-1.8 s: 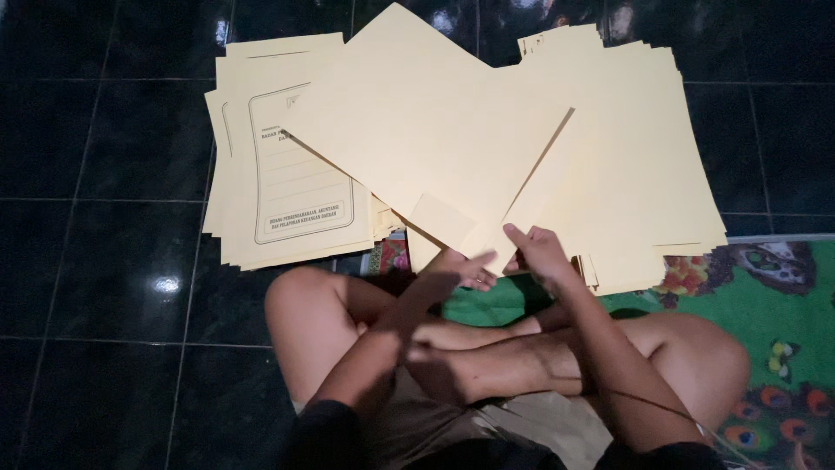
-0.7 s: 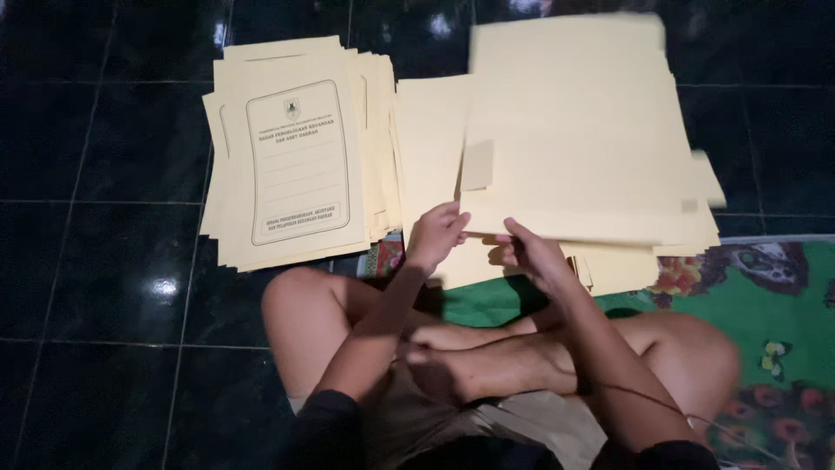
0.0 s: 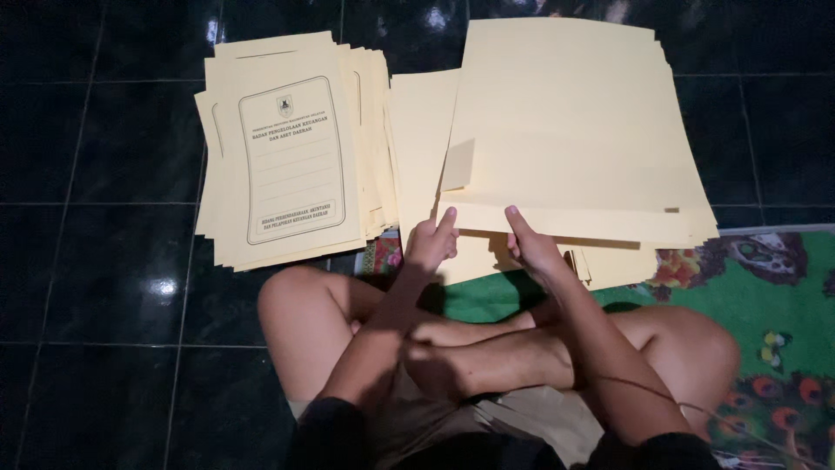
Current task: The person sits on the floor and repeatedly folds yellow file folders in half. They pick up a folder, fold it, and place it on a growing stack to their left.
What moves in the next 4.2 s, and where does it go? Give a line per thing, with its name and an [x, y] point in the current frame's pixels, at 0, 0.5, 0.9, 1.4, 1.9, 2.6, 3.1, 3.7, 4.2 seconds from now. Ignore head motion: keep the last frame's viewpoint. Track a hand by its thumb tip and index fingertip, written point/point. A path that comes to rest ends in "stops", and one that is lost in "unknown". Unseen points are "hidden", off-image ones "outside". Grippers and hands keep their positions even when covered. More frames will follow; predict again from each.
yellow printed file folder: [555, 133] [528, 128] [500, 131] [488, 129] [488, 129] [523, 125] [517, 123] [502, 141] [503, 145]
left hand: [452, 209]/[457, 239] [437, 204]/[443, 232] [465, 214]/[476, 246] [457, 216]/[460, 241] [449, 216]/[468, 236] [485, 196]/[479, 207] [470, 202]/[465, 190] [499, 268]/[501, 250] [483, 231]/[494, 252]
right hand: [509, 206]/[507, 248] [520, 200]/[521, 238] [510, 206]/[510, 245] [597, 190]/[573, 214] [609, 195]/[575, 196] [553, 203]/[594, 182] [627, 189]/[583, 181] [501, 220]/[513, 231] [537, 210]/[554, 219]

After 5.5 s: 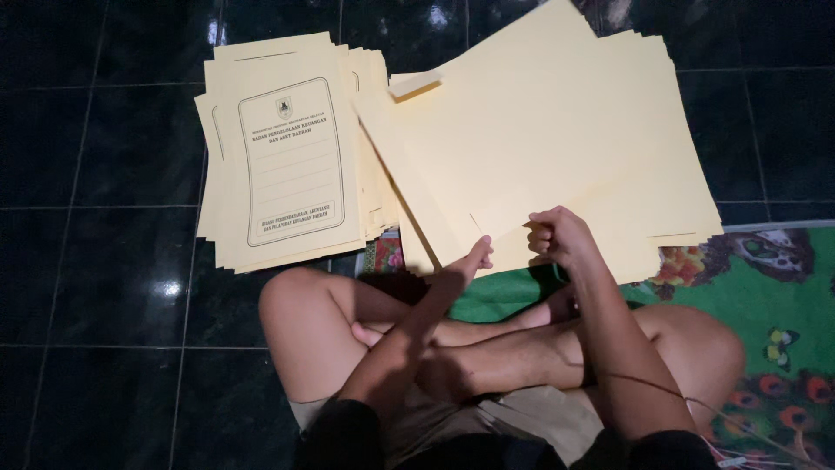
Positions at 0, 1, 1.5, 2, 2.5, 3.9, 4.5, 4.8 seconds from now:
yellow printed file folder: [509, 146] [483, 138] [489, 156] [498, 148] [518, 154] [517, 148] [486, 181] [494, 163]
left hand: [486, 237]/[492, 253] [485, 234]/[491, 241] [448, 211]/[441, 217] [469, 224]/[468, 232] [484, 237]/[475, 259] [440, 201]/[445, 227] [478, 214]/[486, 243] [483, 219]/[485, 250]
right hand: [526, 217]/[545, 224] [544, 209]/[542, 204] [493, 249]/[515, 250] [505, 207]/[502, 235] [512, 205]/[513, 236] [547, 203]/[543, 223] [503, 217]/[508, 244] [574, 191]/[580, 216]

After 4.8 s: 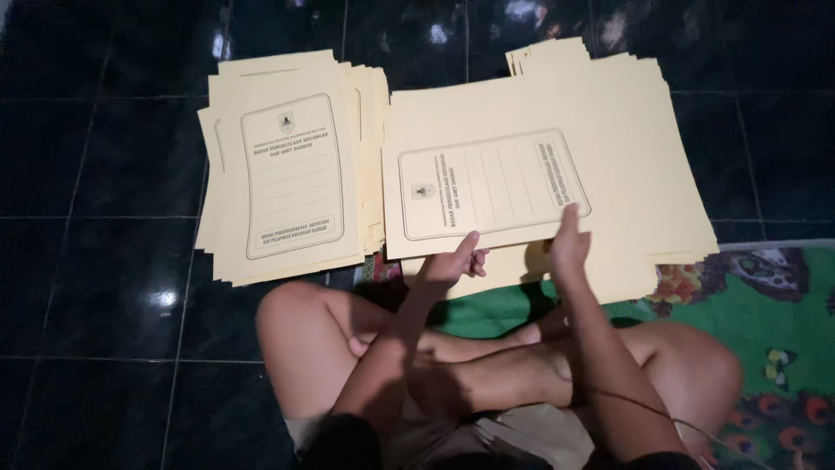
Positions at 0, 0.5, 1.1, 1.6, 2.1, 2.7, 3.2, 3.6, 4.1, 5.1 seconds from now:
yellow printed file folder: [493, 185] [443, 163] [486, 239] [472, 181] [425, 170] [510, 179] [278, 188] stops
yellow printed file folder: [555, 115] [555, 115] [555, 115] [555, 115] [555, 115] [555, 115] [555, 115] [555, 181] [556, 161] [420, 155]
left hand: [481, 234]/[483, 264] [426, 229]/[418, 225] [430, 227]/[412, 196] [437, 254]/[412, 206] [381, 233]/[359, 192] [439, 219]/[428, 197] [510, 256]/[509, 230] [493, 289]/[484, 236] [521, 302]/[515, 292] [447, 213]/[451, 213]
right hand: [572, 207]/[578, 232] [557, 216]/[552, 220] [577, 213]/[558, 208] [548, 226]/[551, 209] [515, 209]/[513, 194] [510, 242]/[527, 219] [519, 244]/[527, 231] [509, 270]/[515, 225] [547, 229]/[536, 214] [480, 259]/[479, 268]

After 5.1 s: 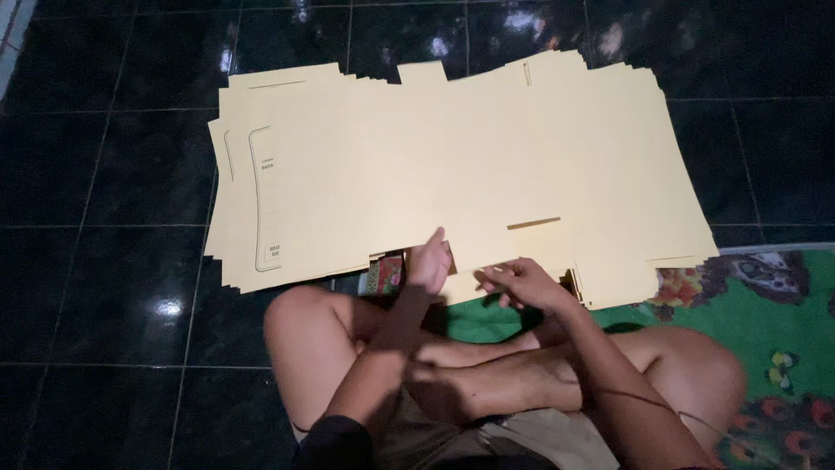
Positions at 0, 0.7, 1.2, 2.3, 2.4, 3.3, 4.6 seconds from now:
yellow printed file folder: [424, 167] [450, 179] [444, 178] [453, 164] [458, 167] [448, 165] [495, 154]
left hand: [451, 223]/[454, 223] [496, 243]/[494, 254] [486, 248]/[491, 254] [436, 227]/[427, 218] [435, 238]/[426, 234] [492, 277]/[487, 283] [476, 237]/[492, 263]
right hand: [483, 269]/[482, 278] [508, 237]/[502, 261] [556, 221]/[548, 241] [517, 248]/[521, 248] [512, 256]/[518, 253] [521, 229]/[525, 244] [516, 235]/[519, 252]

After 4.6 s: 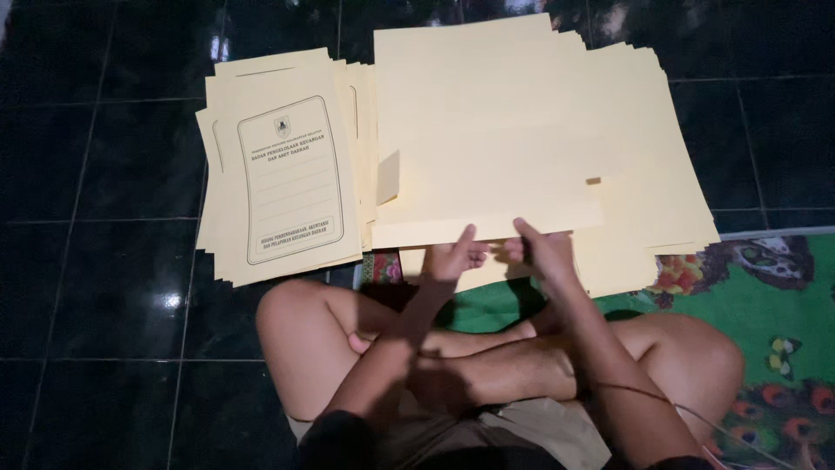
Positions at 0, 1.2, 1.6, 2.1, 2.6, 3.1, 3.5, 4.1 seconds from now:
yellow printed file folder: [483, 137] [517, 126] [502, 127] [494, 133] [489, 132] [473, 131] [466, 135] [493, 150]
left hand: [470, 223]/[487, 249] [417, 204]/[443, 228] [432, 211]/[451, 228] [471, 233]/[475, 241] [471, 219]/[476, 237] [463, 215]/[475, 233] [441, 216]/[454, 233] [447, 226]/[448, 240]
right hand: [510, 221]/[514, 238] [536, 207]/[535, 233] [544, 210]/[543, 231] [492, 239]/[491, 258] [507, 221]/[492, 246] [560, 216]/[537, 236] [587, 212]/[563, 218] [576, 205]/[569, 219]

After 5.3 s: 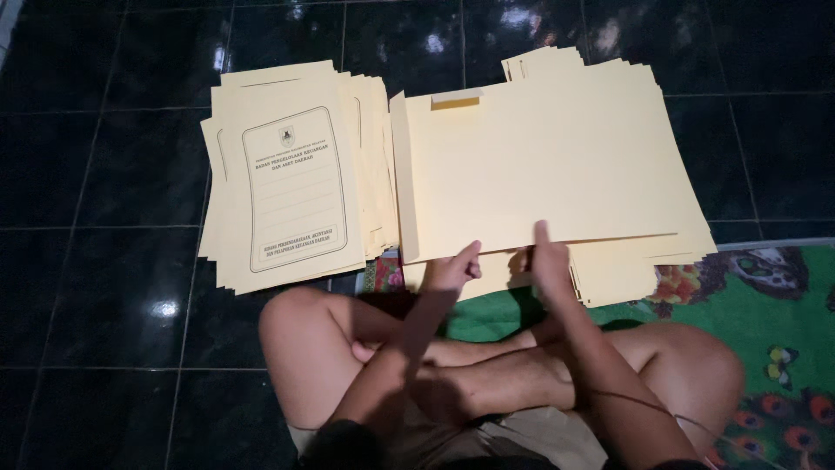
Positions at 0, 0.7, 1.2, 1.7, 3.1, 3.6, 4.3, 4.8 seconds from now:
yellow printed file folder: [524, 167] [525, 169] [516, 167] [492, 168] [477, 185] [517, 179] [498, 189] [542, 184]
left hand: [480, 244]/[476, 266] [493, 247]/[490, 275] [473, 246]/[479, 260] [470, 248]/[477, 256] [490, 268]/[484, 287] [388, 215]/[422, 213] [472, 233]/[477, 261] [436, 218]/[446, 241]
right hand: [536, 220]/[519, 256] [486, 244]/[488, 266] [554, 220]/[559, 227] [502, 251]/[512, 234] [513, 227]/[512, 256] [553, 216]/[542, 239] [507, 237]/[508, 259] [553, 228]/[562, 252]

